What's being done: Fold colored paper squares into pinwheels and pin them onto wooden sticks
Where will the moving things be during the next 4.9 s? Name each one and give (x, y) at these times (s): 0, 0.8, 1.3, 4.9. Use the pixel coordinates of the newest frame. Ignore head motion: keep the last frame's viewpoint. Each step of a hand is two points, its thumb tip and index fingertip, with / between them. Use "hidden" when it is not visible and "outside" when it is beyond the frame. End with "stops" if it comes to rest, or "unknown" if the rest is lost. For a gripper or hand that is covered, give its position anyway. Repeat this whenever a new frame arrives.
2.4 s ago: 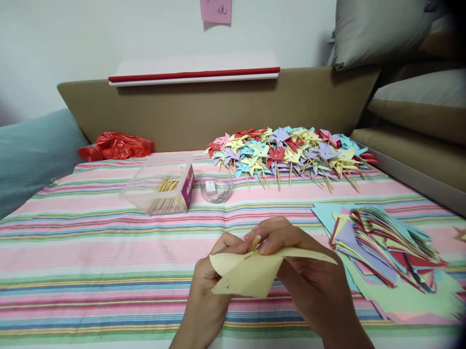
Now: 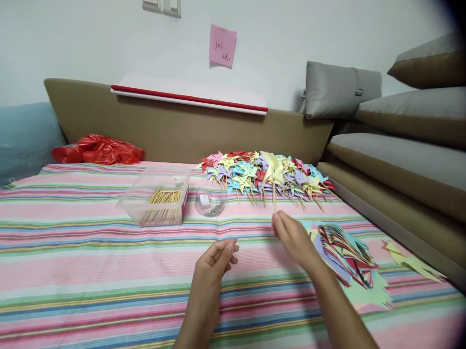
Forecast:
yellow paper pinwheel on a stick: (274, 169) (264, 170) (269, 169) (269, 169)
left hand: (233, 242)/(237, 243) (202, 249)/(214, 272) (221, 307)/(215, 339) unknown
right hand: (274, 216)/(275, 231) (258, 199)/(264, 203) (342, 238)/(341, 231) (410, 245)/(396, 247)

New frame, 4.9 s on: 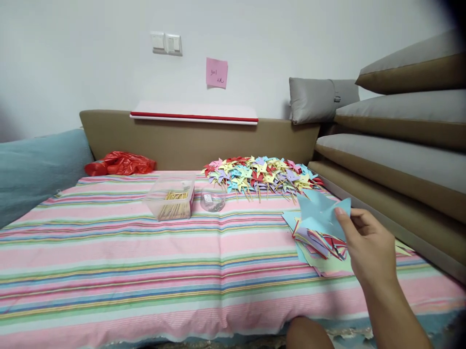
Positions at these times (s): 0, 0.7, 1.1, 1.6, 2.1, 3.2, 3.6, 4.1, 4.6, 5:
light blue paper square: (322, 213) (254, 206) (240, 213) (220, 231) (210, 227) (215, 223) (225, 233) (228, 225) (227, 222) (220, 225)
right hand: (337, 210)/(336, 215) (264, 196)/(264, 199) (248, 203)/(247, 209) (228, 223)/(229, 216) (217, 235)/(215, 239) (228, 221)/(232, 220) (226, 230)/(224, 233) (231, 221)/(228, 226) (229, 220)/(226, 221) (225, 224)/(221, 224)

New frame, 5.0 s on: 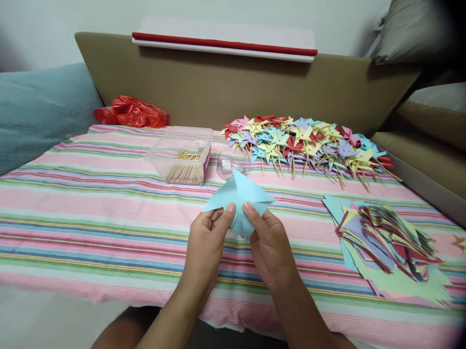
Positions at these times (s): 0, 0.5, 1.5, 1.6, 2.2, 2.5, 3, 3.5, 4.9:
light blue paper square: (240, 202) (217, 199) (236, 205) (236, 205) (234, 203) (227, 202) (229, 201) (241, 213) (279, 205)
left hand: (238, 205)/(241, 204) (216, 198)/(217, 208) (237, 208)/(236, 219) (238, 208)/(237, 219) (237, 207)/(234, 216) (230, 206)/(226, 212) (231, 205)/(229, 212) (240, 218)/(226, 234) (272, 201)/(275, 218)
right hand: (248, 202)/(241, 199) (233, 222)/(231, 216) (242, 211)/(244, 217) (242, 211)/(244, 217) (238, 214)/(242, 218) (232, 222)/(237, 219) (236, 221)/(250, 207) (243, 220)/(239, 218) (379, 237)/(362, 236)

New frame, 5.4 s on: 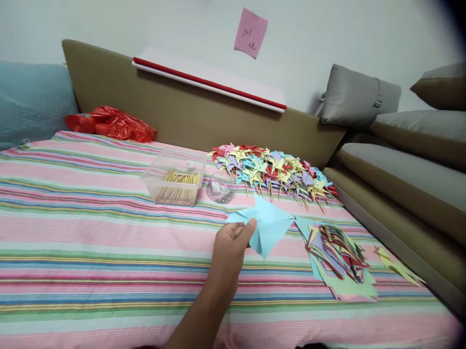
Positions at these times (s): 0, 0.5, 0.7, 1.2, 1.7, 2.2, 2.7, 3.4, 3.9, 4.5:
light blue paper square: (262, 224) (254, 213) (241, 212) (252, 214) (256, 217) (260, 218) (255, 218) (263, 221) (268, 227) (265, 221)
left hand: (260, 219)/(258, 231) (253, 210)/(245, 224) (240, 208)/(233, 225) (254, 211)/(250, 225) (261, 217)/(251, 234) (265, 220)/(252, 239) (257, 217)/(250, 231) (261, 223)/(248, 238) (267, 226)/(261, 230) (269, 221)/(267, 227)

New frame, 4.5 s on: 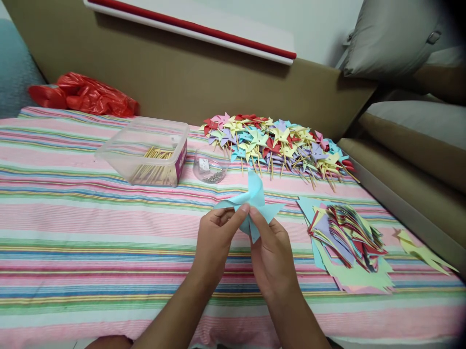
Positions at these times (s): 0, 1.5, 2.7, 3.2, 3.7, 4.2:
light blue paper square: (249, 206) (245, 205) (234, 202) (231, 205) (234, 210) (227, 210)
left hand: (253, 206)/(251, 212) (249, 209)/(246, 220) (234, 200)/(233, 214) (229, 203)/(224, 221) (228, 204)/(236, 223) (221, 207)/(230, 221)
right hand: (252, 208)/(248, 204) (253, 210)/(252, 214) (246, 219)/(248, 215) (251, 213)/(251, 207) (212, 166)/(214, 169) (213, 175)/(216, 171)

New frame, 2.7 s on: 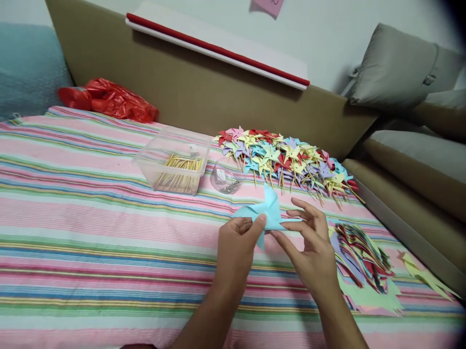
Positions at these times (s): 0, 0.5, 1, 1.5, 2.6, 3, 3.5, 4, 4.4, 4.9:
light blue paper square: (265, 216) (262, 219) (280, 226) (276, 225) (249, 226) (240, 237) (249, 241) (298, 236) (297, 242) (301, 244)
small metal pin: hidden hidden hidden hidden (285, 243) (293, 245) (305, 248) (321, 251) (303, 255) (302, 255)
left hand: (270, 215)/(266, 228) (263, 217)/(257, 234) (275, 220)/(280, 238) (272, 223)/(277, 236) (253, 227)/(249, 235) (245, 237)/(238, 249) (256, 240)/(243, 252) (299, 238)/(279, 253) (306, 245)/(291, 260) (308, 247)/(292, 264)
right hand: (275, 233)/(278, 229) (281, 228)/(280, 222) (233, 177)/(233, 180) (229, 185)/(231, 181) (292, 268)/(281, 242) (283, 267)/(279, 239) (294, 267)/(288, 245) (328, 253)/(325, 252) (309, 256)/(305, 255) (308, 256)/(305, 255)

